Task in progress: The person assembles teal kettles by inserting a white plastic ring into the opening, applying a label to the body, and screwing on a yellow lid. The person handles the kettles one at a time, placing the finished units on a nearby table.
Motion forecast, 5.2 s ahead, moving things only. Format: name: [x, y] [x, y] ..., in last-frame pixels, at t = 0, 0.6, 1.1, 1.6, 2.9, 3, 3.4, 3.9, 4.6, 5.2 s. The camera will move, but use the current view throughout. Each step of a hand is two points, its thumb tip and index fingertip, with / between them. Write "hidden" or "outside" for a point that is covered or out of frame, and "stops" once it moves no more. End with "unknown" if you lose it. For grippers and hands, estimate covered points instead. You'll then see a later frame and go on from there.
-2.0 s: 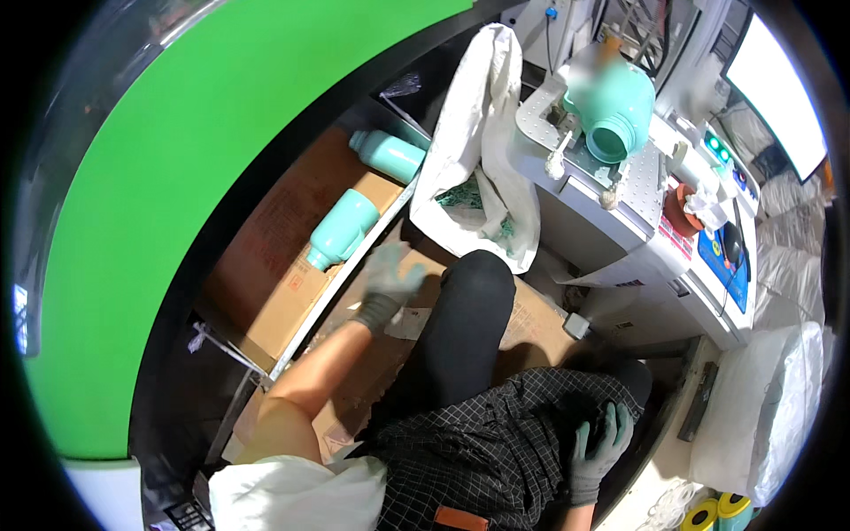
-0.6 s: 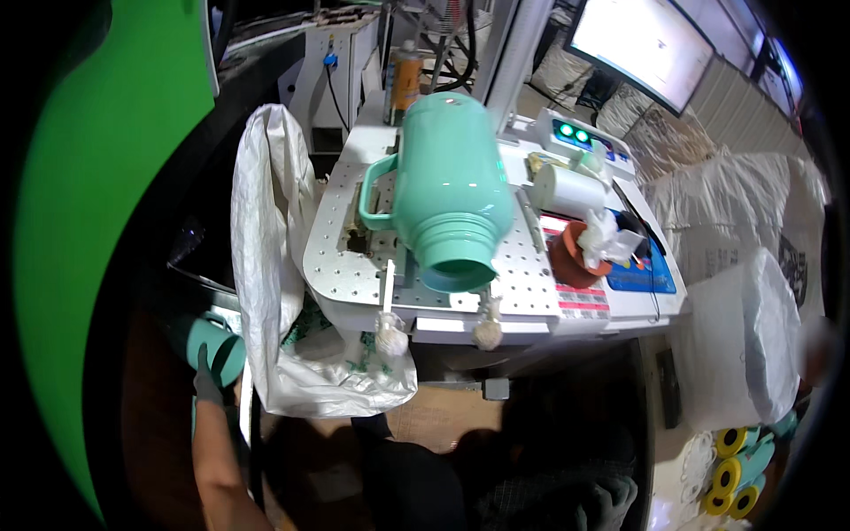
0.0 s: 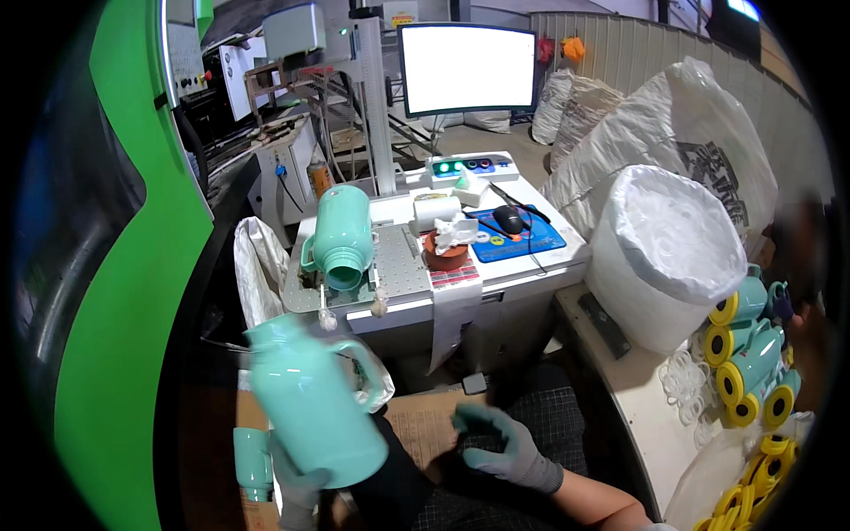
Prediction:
teal kettle: [313, 402] [511, 482] [518, 489] [508, 488] [512, 495] [508, 497] [516, 497] [516, 497] [477, 496] [452, 495]
teal plastic scrap: hidden [520, 469] [532, 475] [518, 481] hidden hidden hidden hidden hidden [568, 512]
left hand: [323, 469]/[294, 424] [523, 501]/[521, 440] [542, 492]/[547, 442] [532, 498]/[531, 443] [530, 504]/[542, 447] [528, 515]/[528, 449] [533, 522]/[548, 455] [529, 522]/[546, 459] [545, 521]/[557, 462] [534, 523]/[538, 465]
right hand: [469, 454]/[471, 405] [517, 501]/[522, 452] [539, 492]/[530, 458] [520, 478]/[522, 448] [519, 489]/[513, 478] [521, 493]/[516, 486] [530, 500]/[533, 495] [527, 502]/[534, 498] [544, 510]/[550, 498] [563, 512]/[555, 503]

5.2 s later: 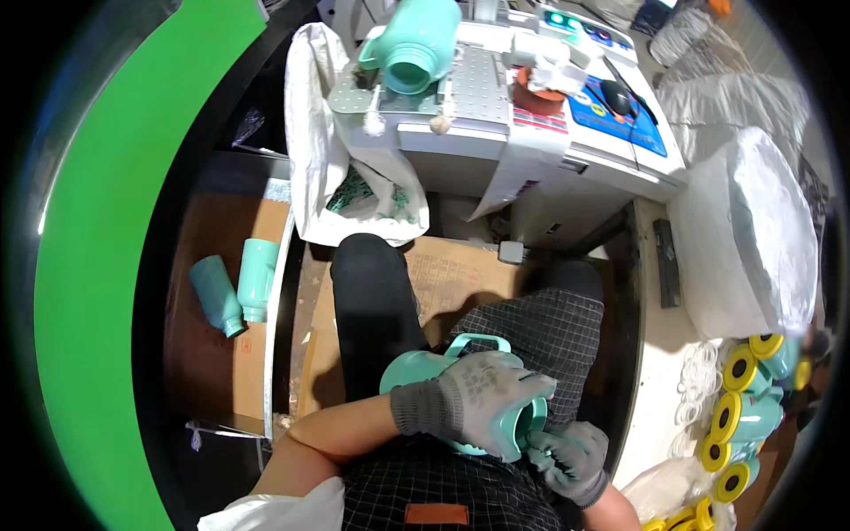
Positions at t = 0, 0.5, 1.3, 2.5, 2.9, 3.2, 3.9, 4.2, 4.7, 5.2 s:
teal kettle: [445, 392] [426, 386] [474, 369] [477, 372] [492, 368] [486, 371] [473, 380] [482, 377] [492, 356] [492, 356]
white plastic ring: hidden hidden hidden [698, 348] [522, 325] hidden hidden hidden hidden hidden
white label backing strip: [525, 162] [525, 162] [525, 162] [525, 162] [525, 162] [525, 162] [525, 162] [525, 162] [533, 169] [542, 154]
teal plastic scrap: [547, 454] [427, 194] hidden hidden hidden hidden hidden hidden hidden hidden
left hand: [510, 449]/[546, 382] [485, 455]/[525, 396] [484, 394]/[507, 314] [495, 377]/[511, 285] [493, 391]/[515, 358] [496, 395]/[504, 366] [508, 338]/[509, 329] [535, 336]/[541, 325] [522, 206]/[526, 193] [540, 209]/[541, 189]
right hand: [542, 451]/[540, 437] [463, 256]/[517, 191] [674, 410]/[675, 409] [682, 361]/[697, 350] [494, 393]/[516, 360] [486, 413]/[514, 374] [499, 391]/[519, 379] [512, 395]/[531, 382] [604, 310]/[611, 288] [549, 220]/[543, 204]

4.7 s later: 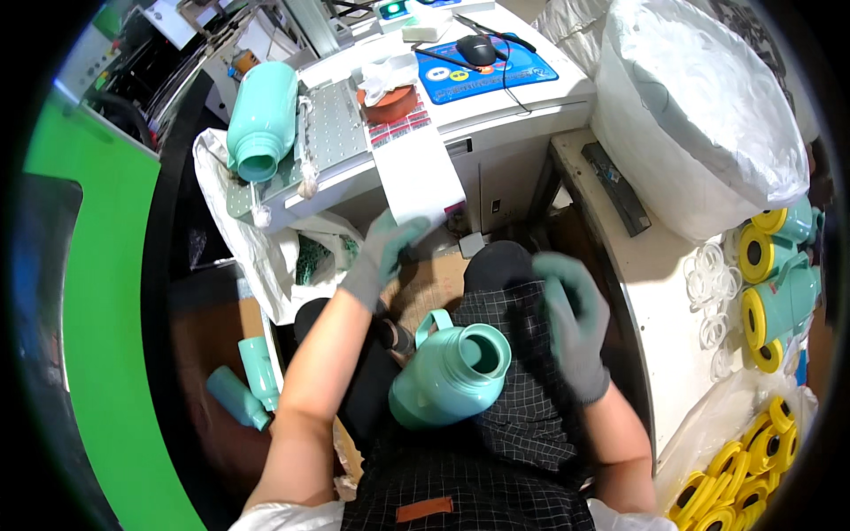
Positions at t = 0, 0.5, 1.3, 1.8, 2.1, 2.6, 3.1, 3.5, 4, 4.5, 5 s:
teal kettle: [449, 376] [449, 376] [449, 376] [449, 376] [470, 386] [445, 347] [427, 358] [407, 372] [473, 219] [248, 121] [267, 105]
teal kettle: [262, 119] [262, 119] [262, 119] [262, 119] [262, 119] [262, 119] [262, 119] [262, 119] [231, 129] [330, 420] [362, 415]
red and white barcode label: [454, 207] [446, 208] [445, 208] [432, 223] [461, 363] [369, 354] [357, 362] [366, 376] [445, 146] hidden hidden
left hand: [423, 217]/[429, 198] [434, 213]/[422, 195] [435, 213]/[427, 205] [429, 232]/[421, 223] [461, 379]/[454, 360] [369, 372]/[366, 364] [343, 367]/[344, 362] [336, 385]/[304, 371] [262, 174]/[266, 138] [384, 428]/[337, 367] [407, 420]/[366, 359]
right hand: [535, 291]/[537, 261] [453, 217]/[444, 202] [455, 225]/[443, 205] [467, 216]/[465, 187] [563, 338]/[544, 335] [505, 419]/[522, 358] [473, 437]/[506, 364] [460, 443]/[495, 360] [562, 296]/[564, 232] [284, 178]/[265, 110] [262, 175]/[268, 138]

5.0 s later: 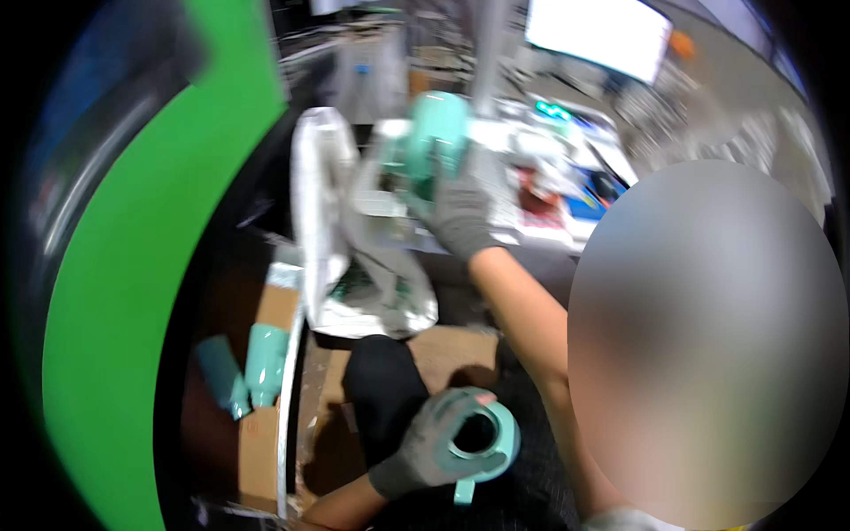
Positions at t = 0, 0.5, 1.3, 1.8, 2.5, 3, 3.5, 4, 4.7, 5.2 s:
teal kettle: [483, 441] [524, 449] [503, 364] [517, 393] [569, 396] [717, 414] [756, 456] stops
teal kettle: [266, 362] [266, 362] [266, 362] [266, 362] [266, 362] [266, 362] [266, 362] [260, 374] [434, 360] [529, 424]
yellow lid: hidden hidden [590, 417] [643, 380] [639, 381] [717, 416] [737, 443] [750, 465] stops
left hand: [490, 456]/[478, 396] [465, 434]/[468, 380] [392, 323]/[409, 322] [416, 372]/[431, 366] [426, 379]/[438, 377] [526, 406]/[520, 353] [413, 370]/[415, 348] [278, 408]/[256, 405] [369, 405]/[341, 367] [549, 463]/[554, 407]
right hand: [400, 196]/[416, 167] [657, 439]/[677, 428] [597, 420]/[602, 409] [618, 396]/[633, 369] [611, 413]/[615, 389] [711, 451]/[709, 424] [717, 440]/[721, 430] [548, 415]/[541, 409] [474, 409]/[476, 364] [582, 451]/[583, 431]

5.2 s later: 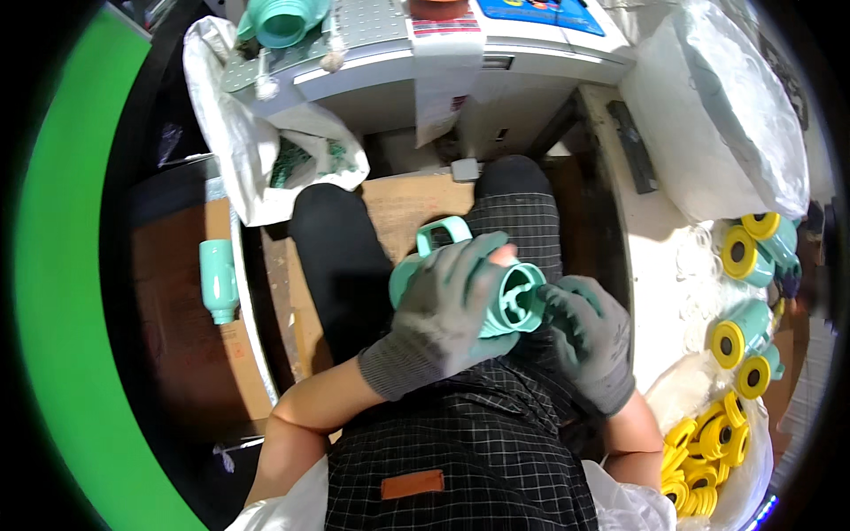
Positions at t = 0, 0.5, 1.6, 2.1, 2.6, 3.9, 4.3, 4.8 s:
teal kettle: [471, 285] [435, 281] [436, 300] [492, 310] [484, 301] [441, 317] [467, 292] [466, 295]
white plastic ring: hidden hidden hidden [685, 277] [637, 246] hidden hidden hidden
white label backing strip: [444, 82] [444, 82] [444, 82] [444, 82] [444, 82] [444, 82] [444, 82] [462, 91]
left hand: [513, 338]/[508, 261] [539, 324]/[561, 267] [452, 345]/[433, 257] [497, 332]/[523, 266] [491, 323]/[500, 224] [446, 273]/[459, 258] [493, 199]/[489, 161] [446, 147]/[449, 131]
right hand: [555, 325]/[554, 297] [553, 340]/[548, 315] [416, 157]/[426, 119] [682, 266]/[686, 268] [642, 243]/[643, 236] [470, 335]/[477, 308] [502, 325]/[515, 299] [530, 164]/[541, 133]

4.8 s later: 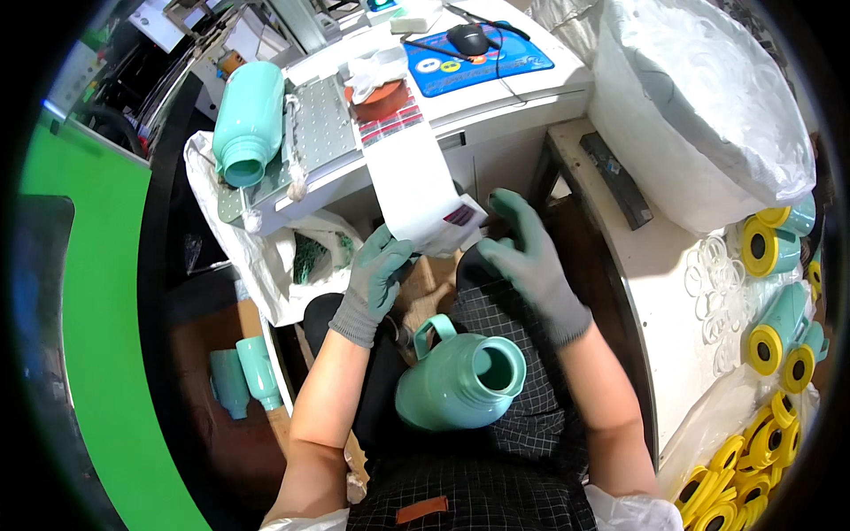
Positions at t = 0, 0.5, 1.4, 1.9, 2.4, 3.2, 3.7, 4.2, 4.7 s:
teal kettle: [248, 119] [248, 119] [248, 119] [248, 119] [248, 119] [360, 411] [363, 409] [403, 399] [391, 335]
teal kettle: [458, 381] [458, 381] [455, 369] [426, 376] [455, 313] [241, 123] [255, 114] stops
red and white barcode label: hidden [448, 228] [473, 407] [358, 378] [416, 265] hidden hidden hidden hidden
left hand: [411, 246]/[416, 224] [437, 233]/[429, 226] [476, 419]/[477, 403] [345, 380]/[347, 378] [293, 276]/[236, 252] [380, 405]/[340, 362] [394, 408]/[353, 362] [376, 399]/[350, 342] [307, 314]/[304, 286]
right hand: [488, 247]/[498, 205] [452, 241]/[443, 225] [545, 422]/[530, 378] [482, 450]/[513, 367] [553, 365]/[551, 300] [252, 184]/[223, 147] [260, 181]/[231, 142] [384, 257]/[384, 199] [714, 473]/[728, 477]

